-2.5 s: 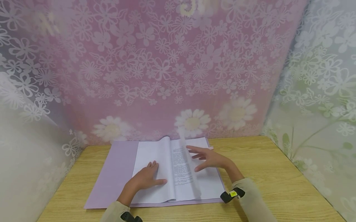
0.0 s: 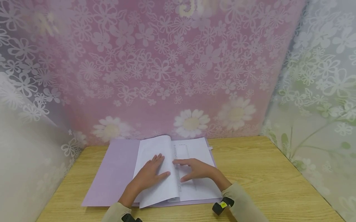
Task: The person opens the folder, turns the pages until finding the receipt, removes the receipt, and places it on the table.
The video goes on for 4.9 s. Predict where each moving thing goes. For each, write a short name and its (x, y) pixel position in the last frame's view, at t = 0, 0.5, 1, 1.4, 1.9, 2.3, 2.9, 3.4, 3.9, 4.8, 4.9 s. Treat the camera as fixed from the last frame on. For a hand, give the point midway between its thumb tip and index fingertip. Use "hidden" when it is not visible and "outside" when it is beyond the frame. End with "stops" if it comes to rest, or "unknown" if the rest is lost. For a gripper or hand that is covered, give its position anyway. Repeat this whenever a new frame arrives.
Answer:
white printed page: (160, 170) (154, 170) stops
right hand: (180, 171) (179, 173) (179, 171) (182, 167) (188, 160) (191, 157) (202, 151) (206, 152) stops

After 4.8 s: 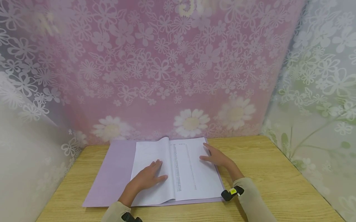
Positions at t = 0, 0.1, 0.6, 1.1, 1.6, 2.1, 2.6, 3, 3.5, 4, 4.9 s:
right hand: (205, 150) (205, 150) (205, 149) (206, 144) (205, 145) (207, 143) (207, 144) (207, 143) (204, 134) (203, 133) (204, 138)

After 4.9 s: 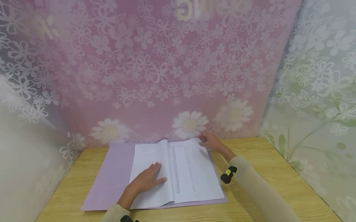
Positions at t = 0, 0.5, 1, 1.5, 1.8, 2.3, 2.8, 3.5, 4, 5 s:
white printed page: (193, 170) (193, 169) (192, 167) (190, 168) (187, 168) (177, 164) (169, 164) (156, 168) (154, 170) (151, 173)
left hand: (167, 170) (167, 170) (167, 170) (167, 169) (167, 169) (165, 163) (165, 153) (167, 162) unknown
right hand: (202, 140) (204, 144) (201, 150) (195, 154) (192, 153) (185, 159) (182, 163) (178, 168) (174, 171) (182, 152)

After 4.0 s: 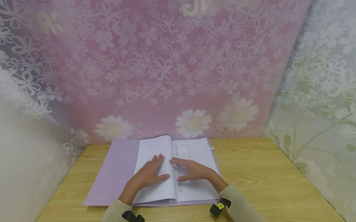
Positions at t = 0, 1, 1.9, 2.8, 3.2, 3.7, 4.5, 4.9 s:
right hand: (177, 170) (185, 151) (209, 141) (208, 143) (208, 140) (208, 139) (208, 148) (207, 152)

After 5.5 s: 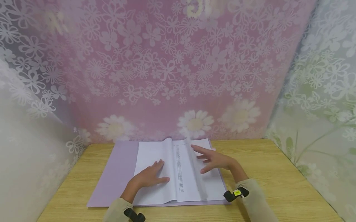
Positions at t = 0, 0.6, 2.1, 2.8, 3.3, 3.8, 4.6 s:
white printed page: (194, 168) (188, 165) (178, 167) (160, 168) (156, 170) stops
left hand: (170, 169) (169, 165) (176, 163) (175, 163) (173, 166) (172, 168) (171, 169)
right hand: (199, 157) (192, 160) (186, 162) (181, 169) (178, 172) (178, 169) (200, 143)

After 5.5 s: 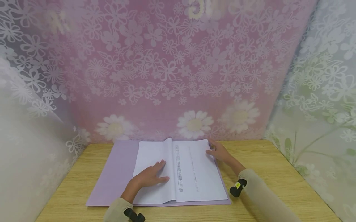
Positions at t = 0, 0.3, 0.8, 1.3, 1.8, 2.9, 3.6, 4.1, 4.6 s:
white printed page: (196, 170) (196, 170) (196, 170) (196, 169) (196, 168) (198, 167) (191, 168) (186, 165) (183, 166)
right hand: (211, 144) (211, 145) (211, 146) (211, 144) (210, 143) (205, 152) (196, 156) (193, 162) (193, 164)

